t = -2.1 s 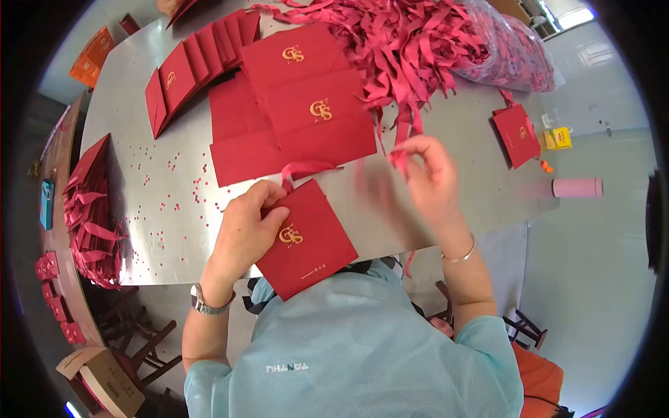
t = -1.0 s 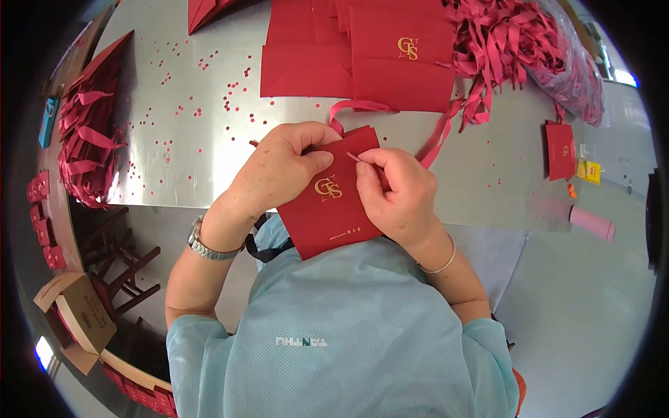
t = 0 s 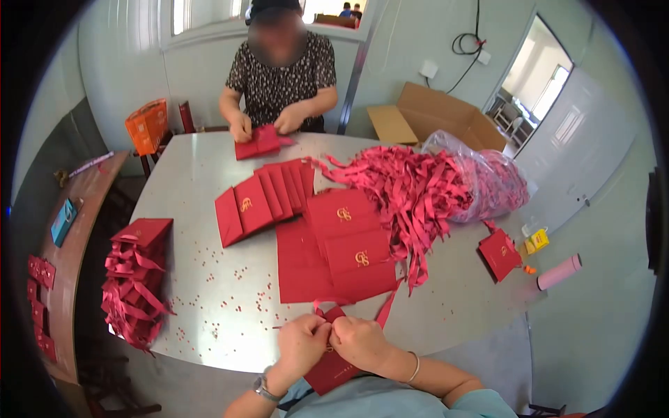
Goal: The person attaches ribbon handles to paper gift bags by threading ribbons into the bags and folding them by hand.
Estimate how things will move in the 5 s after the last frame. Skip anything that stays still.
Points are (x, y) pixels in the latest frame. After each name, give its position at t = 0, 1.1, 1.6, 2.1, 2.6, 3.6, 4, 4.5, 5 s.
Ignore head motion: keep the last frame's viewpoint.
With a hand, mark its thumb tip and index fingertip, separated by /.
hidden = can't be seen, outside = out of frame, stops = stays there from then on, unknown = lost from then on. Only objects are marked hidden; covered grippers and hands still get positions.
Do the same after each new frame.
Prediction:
red paper gift bag with gold logo: (330, 361) (316, 363) (325, 365) (342, 364) (344, 355) (344, 353) (336, 352) (335, 354) (326, 363)
pink ribbon handle: (384, 311) (375, 318) (382, 318) (391, 314) (388, 312) (373, 328) (371, 328) (384, 338) (332, 330)
left hand: (328, 323)/(323, 326) (303, 331)/(308, 324) (320, 337)/(326, 326) (339, 336)/(343, 332) (308, 306)/(306, 306) (312, 346)/(310, 340) (301, 346)/(296, 343) (303, 349)/(297, 345) (307, 357)/(310, 351)
right hand: (331, 331)/(341, 332) (312, 335)/(314, 322) (325, 340)/(331, 329) (345, 339)/(349, 329) (353, 330)/(353, 320) (408, 311)/(409, 297) (424, 325)/(419, 315) (441, 361)/(437, 351) (330, 357)/(325, 352)

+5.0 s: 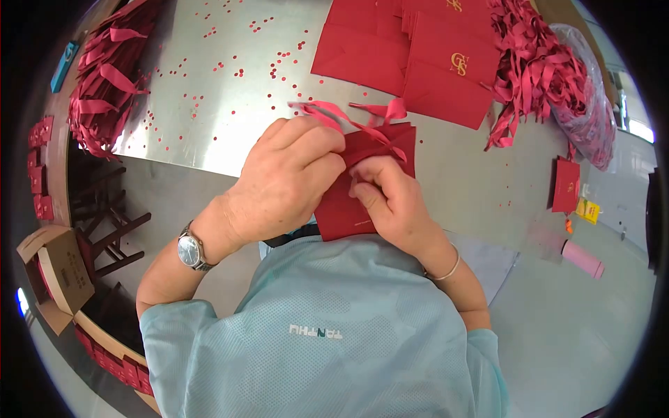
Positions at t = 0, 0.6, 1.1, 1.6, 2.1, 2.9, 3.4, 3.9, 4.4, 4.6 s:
red paper gift bag with gold logo: (350, 193) (393, 202) (360, 191) (339, 190) (332, 191) (338, 179) (348, 148) (364, 128) (356, 189) (357, 187)
pink ribbon handle: (382, 141) (428, 194) (422, 121) (393, 147) (387, 137) (378, 116) (385, 128) (387, 117) (398, 124) (409, 138)
left hand: (323, 173)/(333, 164) (348, 222)/(360, 225) (326, 170)/(328, 162) (307, 172)/(317, 164) (300, 172)/(314, 161) (299, 166)/(311, 158) (305, 167)/(313, 157) (309, 155)/(320, 142) (321, 164)/(331, 155) (321, 168)/(334, 165)
right hand: (360, 185)/(355, 174) (368, 147)/(362, 143) (389, 164)/(386, 150) (326, 183)/(337, 179) (330, 169)/(336, 166) (324, 165)/(346, 175) (334, 178)/(338, 182) (339, 176)/(338, 174) (335, 179)/(344, 138) (335, 194)/(354, 158)

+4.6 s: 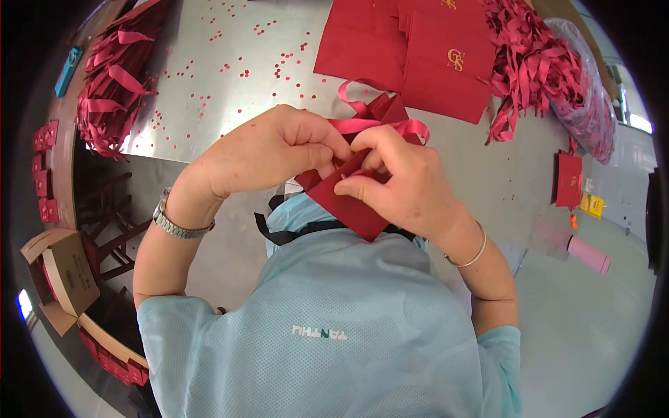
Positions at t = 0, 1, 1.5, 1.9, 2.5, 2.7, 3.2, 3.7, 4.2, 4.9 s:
red paper gift bag with gold logo: (361, 178) (358, 171) (359, 158) (359, 162) (357, 147) (357, 157) (352, 156) (365, 159) (354, 157) (352, 157)
pink ribbon handle: (410, 129) (370, 168) (368, 162) (367, 167) (382, 128) (370, 145) (362, 155) (347, 123) (345, 151) (322, 138)
left hand: (326, 160)/(338, 157) (304, 156)/(309, 151) (299, 149)/(305, 146) (297, 161)/(304, 158) (301, 180)/(310, 176) (297, 169)/(295, 172) (280, 156)/(283, 154) (358, 140)/(335, 130) (280, 157)/(297, 142) (223, 104)/(240, 65)
right hand: (340, 185)/(357, 149) (370, 212)/(414, 136) (375, 209)/(397, 147) (378, 209)/(389, 161) (335, 185)/(349, 190) (348, 202)/(352, 186) (360, 201)/(388, 136) (362, 200)/(378, 142) stops

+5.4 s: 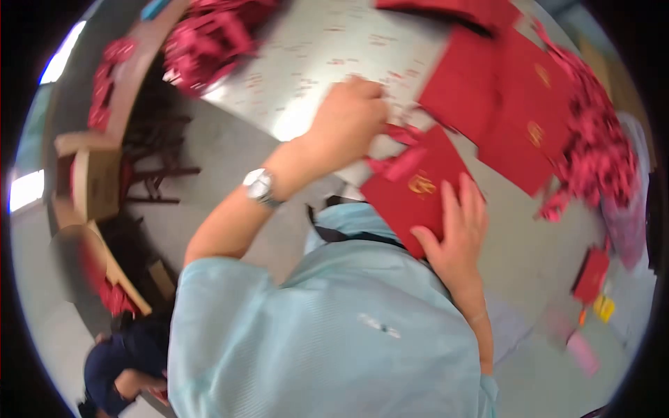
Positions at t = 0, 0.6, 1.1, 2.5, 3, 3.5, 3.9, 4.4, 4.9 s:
red paper gift bag with gold logo: (421, 190) (405, 193) (388, 213) hidden hidden (520, 340) (574, 322) (595, 278) (593, 279)
pink ribbon handle: (406, 163) (386, 168) (352, 196) hidden hidden (540, 385) (593, 340) (608, 293) (615, 295)
left hand: (380, 128)/(379, 122) (351, 189)/(336, 174) (354, 215)/(360, 205) unknown
right hand: (416, 228)/(446, 184) (414, 226)/(441, 183) (405, 237)/(424, 190) unknown

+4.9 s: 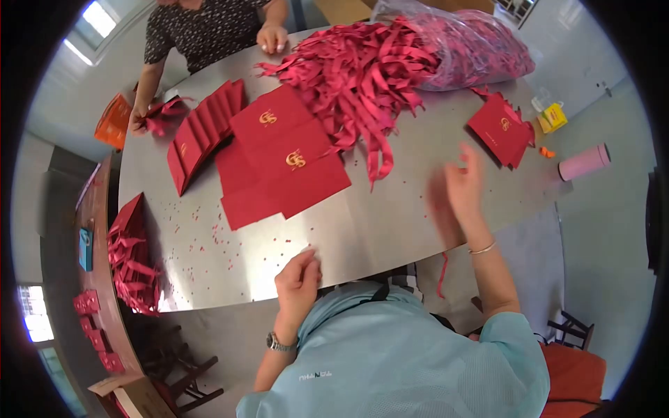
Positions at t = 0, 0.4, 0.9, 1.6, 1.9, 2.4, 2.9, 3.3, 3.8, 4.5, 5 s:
red paper gift bag with gold logo: (300, 169) (294, 172) (289, 193) (306, 247) (318, 261) (317, 265) (309, 269) (303, 269) (302, 274) (287, 276) (287, 279)
pink ribbon handle: hidden hidden hidden hidden (339, 158) (361, 185) (347, 204) (341, 205) (338, 197) (318, 223) (314, 220)
left hand: (314, 263)/(314, 253) (316, 279)/(317, 270) (260, 231)/(250, 210) (287, 229)/(282, 221) (303, 242)/(302, 231) (311, 245)/(310, 238) (307, 248)/(312, 241) (304, 251)/(311, 245) (305, 252)/(310, 243) (292, 257)/(298, 251) (293, 260)/(299, 252)
right hand: (450, 167)/(459, 146) (319, 189)/(339, 160) (330, 214)/(342, 196) (347, 198)/(345, 188) (338, 172)/(337, 166) (383, 200)/(376, 196) (324, 254)/(327, 249) (317, 250)/(322, 248) (316, 245)/(326, 245) (306, 260)/(308, 257) (301, 254)/(303, 254)

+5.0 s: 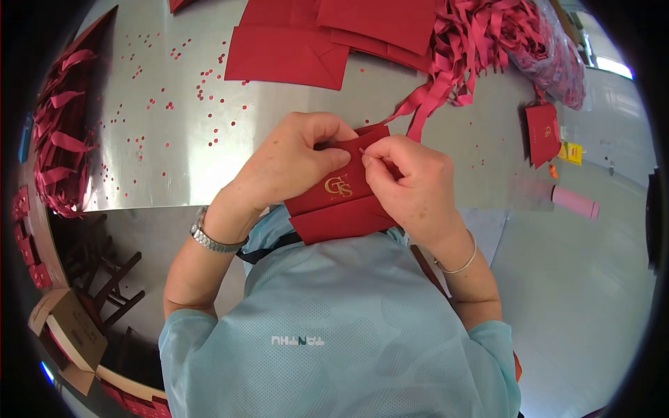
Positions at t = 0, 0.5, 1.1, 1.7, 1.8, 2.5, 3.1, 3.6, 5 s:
red paper gift bag with gold logo: (340, 189) (331, 198) (334, 202) (343, 195) (346, 194) (377, 215) (369, 191) (361, 198) (283, 208)
pink ribbon handle: (420, 119) (408, 102) (393, 120) (356, 140) (354, 137) (371, 168) (415, 161) (385, 171) (307, 142)
left hand: (339, 159)/(353, 149) (347, 151)/(354, 139) (361, 161)/(370, 159) (293, 93)/(303, 97) (277, 88)/(286, 85) (348, 211)/(358, 199) (338, 185)/(335, 174) (320, 232)/(334, 184) (254, 220)/(263, 188)
right hand: (370, 157)/(376, 158) (360, 145)/(366, 125) (368, 171)/(384, 151) (373, 171)/(383, 144) (376, 169)/(387, 144) (380, 178)/(374, 170) (409, 75)/(395, 69) (418, 184)/(408, 165) (283, 207)/(279, 196)

